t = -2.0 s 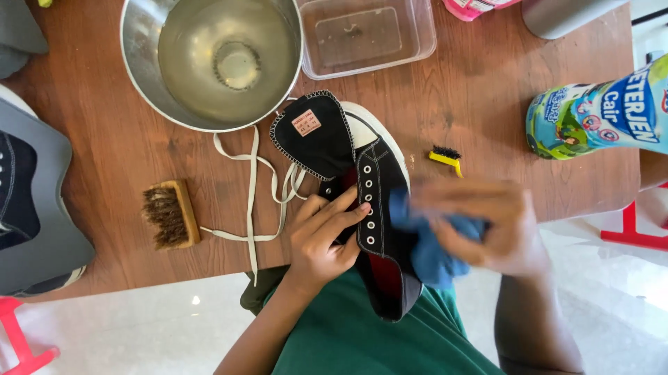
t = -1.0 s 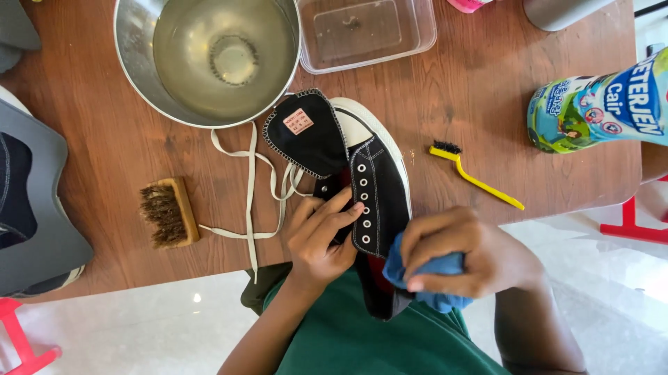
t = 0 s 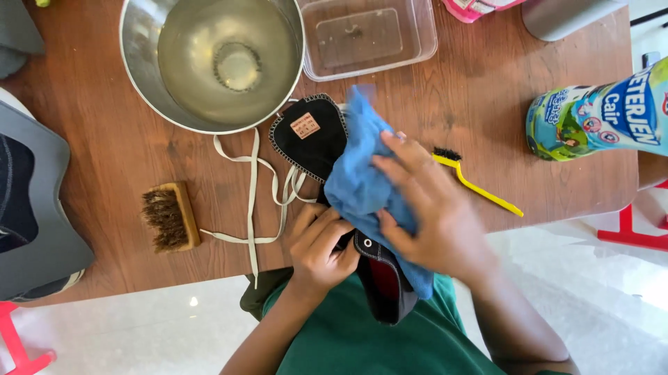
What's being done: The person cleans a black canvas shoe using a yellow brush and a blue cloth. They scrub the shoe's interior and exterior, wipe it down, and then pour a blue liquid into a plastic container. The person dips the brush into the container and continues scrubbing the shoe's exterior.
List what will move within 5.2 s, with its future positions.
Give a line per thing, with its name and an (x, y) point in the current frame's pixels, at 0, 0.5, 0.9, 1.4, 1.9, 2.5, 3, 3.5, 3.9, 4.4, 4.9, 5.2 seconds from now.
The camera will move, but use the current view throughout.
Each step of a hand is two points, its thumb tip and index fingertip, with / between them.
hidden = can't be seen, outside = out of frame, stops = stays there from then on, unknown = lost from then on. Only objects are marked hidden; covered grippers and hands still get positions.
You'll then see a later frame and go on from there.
black canvas shoe: (367, 224) (367, 205) (363, 207) (358, 204) (369, 205) (376, 197) (361, 180) (361, 180) (361, 180) (373, 203) (383, 202) (350, 217)
blue cloth: (374, 187) (482, 226) (402, 208) (397, 206) (457, 269) (471, 294) (413, 264) (256, 327) (123, 230) (112, 205) stops
left hand: (356, 220)/(353, 229) (351, 221)/(357, 221) (348, 222)/(355, 224) (359, 218)/(354, 227) (362, 209)/(363, 222) (377, 216)/(376, 214) (360, 338)/(365, 233) (171, 358)/(203, 292) (46, 284)/(13, 265) (274, 252)/(284, 239) (296, 265)/(307, 254) (286, 251)/(299, 244)
right hand: (391, 212)/(389, 169) (517, 212)/(487, 187) (408, 230)/(397, 205) (395, 237)/(390, 216) (473, 277)/(453, 265) (511, 302)/(475, 302) (383, 262)/(385, 239) (244, 342)/(234, 331) (184, 317)/(164, 292) (369, 214)/(374, 202) (415, 216)/(413, 194) (391, 207)/(381, 194)

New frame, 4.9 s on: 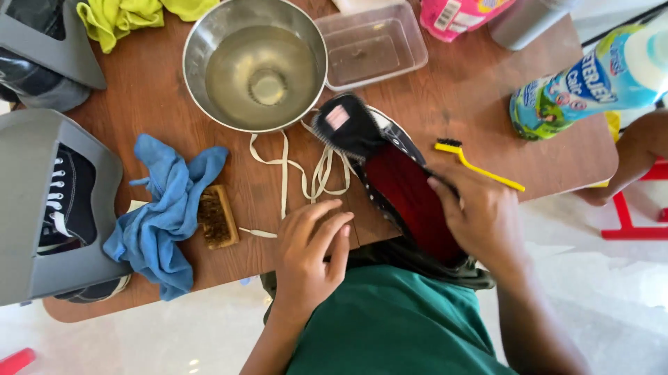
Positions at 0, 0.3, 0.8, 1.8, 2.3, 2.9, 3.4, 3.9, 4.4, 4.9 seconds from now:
black canvas shoe: (402, 187) (376, 200) (386, 183) (375, 199) (371, 178) (369, 164) stops
yellow brush: (477, 168) (477, 168) (477, 168) (415, 172) (402, 112) (338, 61) (422, 45) (417, 72) (449, 95) (419, 89)
left hand: (342, 225)/(349, 217) (332, 216)/(341, 210) (392, 186)/(391, 185) (396, 217)/(371, 209) (386, 199)/(365, 168) (305, 122)/(298, 115) (364, 128)/(354, 109) (395, 128)/(367, 93) stops
right hand: (434, 182)/(429, 167) (414, 175)/(403, 168) (456, 160)/(452, 150) (454, 181)/(447, 181) (433, 125)/(436, 116) (368, 70)/(375, 58) (444, 43)/(456, 36) (439, 61)/(446, 56) (487, 78)/(494, 82) (463, 66)/(462, 60)

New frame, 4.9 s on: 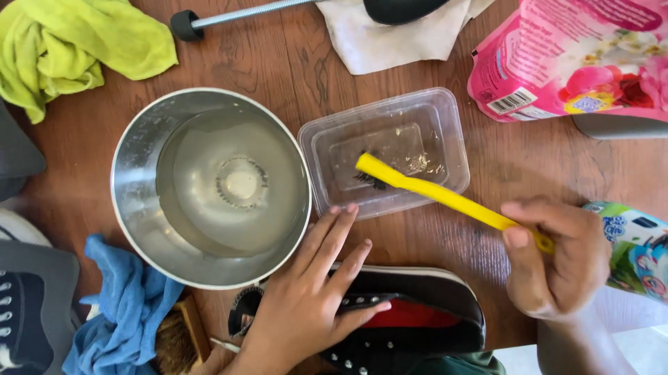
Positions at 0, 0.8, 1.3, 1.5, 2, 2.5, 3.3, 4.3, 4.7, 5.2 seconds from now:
yellow brush: (449, 198) (434, 256) stops
blue liquid detergent bottle: (631, 250) (631, 250) (579, 314) outside outside outside (530, 337) (496, 188) (502, 196) (495, 200)
translucent bottle cap: hidden outside outside outside outside outside outside (386, 312) stops
left hand: (392, 304)/(368, 245) (431, 359)/(415, 335) outside outside outside outside outside/(409, 356) (430, 327)/(392, 290) (426, 322)/(387, 289) (421, 323)/(385, 291)
right hand: (517, 227)/(518, 207) (563, 336)/(552, 319) (621, 368)/outside outside outside outside outside/(602, 338) (478, 244)/(488, 144) (484, 251)/(502, 157) (476, 252)/(500, 163)

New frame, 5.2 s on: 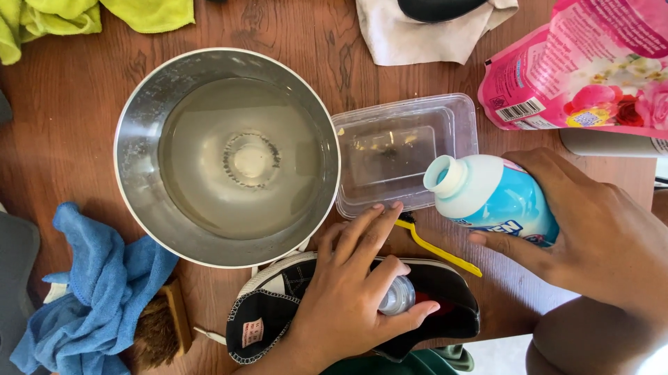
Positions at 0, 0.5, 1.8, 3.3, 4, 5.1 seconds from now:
blue liquid detergent bottle: (496, 198) (492, 196) (513, 190) outside outside outside
translucent bottle cap: (396, 295) (393, 295) (390, 308) outside outside outside
left hand: (436, 306)/(397, 276) (434, 304)/(396, 275) (432, 314)/(395, 281) outside outside/(652, 338) outside/(663, 346)
right hand: (478, 244)/(504, 164) (475, 242)/(503, 163) (491, 244)/(533, 134) outside outside outside

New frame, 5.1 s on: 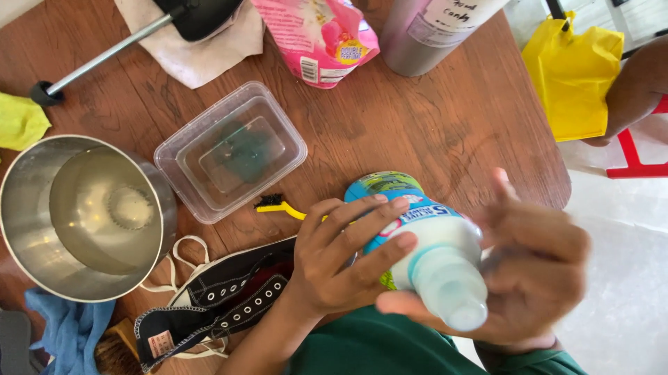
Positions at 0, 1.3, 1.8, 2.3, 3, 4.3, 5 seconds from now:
yellow brush: (294, 213) (294, 213) (294, 213) (294, 213) (312, 206) (241, 177) (254, 177)
blue liquid detergent bottle: (412, 234) (394, 229) (416, 217) (456, 159) stops
translucent bottle cap: (454, 292) (425, 268) (445, 226) (517, 153) stops
left hand: (400, 276)/(411, 237) (392, 274)/(394, 227) (413, 270)/(389, 198) (254, 286)/(235, 265) (258, 268)/(249, 252) (248, 266)/(237, 243) (248, 268)/(238, 247)
right hand: (390, 311)/(473, 272) (426, 305)/(432, 263) (421, 271)/(461, 217) (438, 297)/(480, 285) (349, 216)/(357, 208) (264, 175)/(291, 176) (274, 172)/(301, 176)

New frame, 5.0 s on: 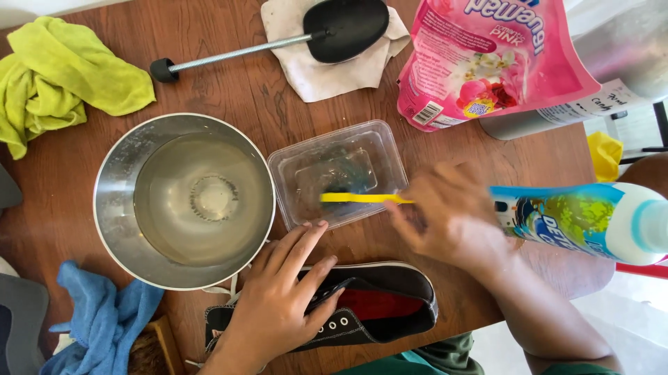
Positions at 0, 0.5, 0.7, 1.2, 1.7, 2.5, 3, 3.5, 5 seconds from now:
yellow brush: (374, 198) (371, 182) (389, 195) (389, 200) (367, 204) (386, 184) (373, 202) (358, 201) (375, 188)
right hand: (391, 197)/(420, 206) (389, 188)/(414, 201) (404, 194)/(433, 209) (404, 196)/(431, 211) (386, 202)/(414, 217) (400, 184)/(429, 202) (391, 198)/(418, 211) (381, 204)/(392, 204) (402, 198)/(398, 196)

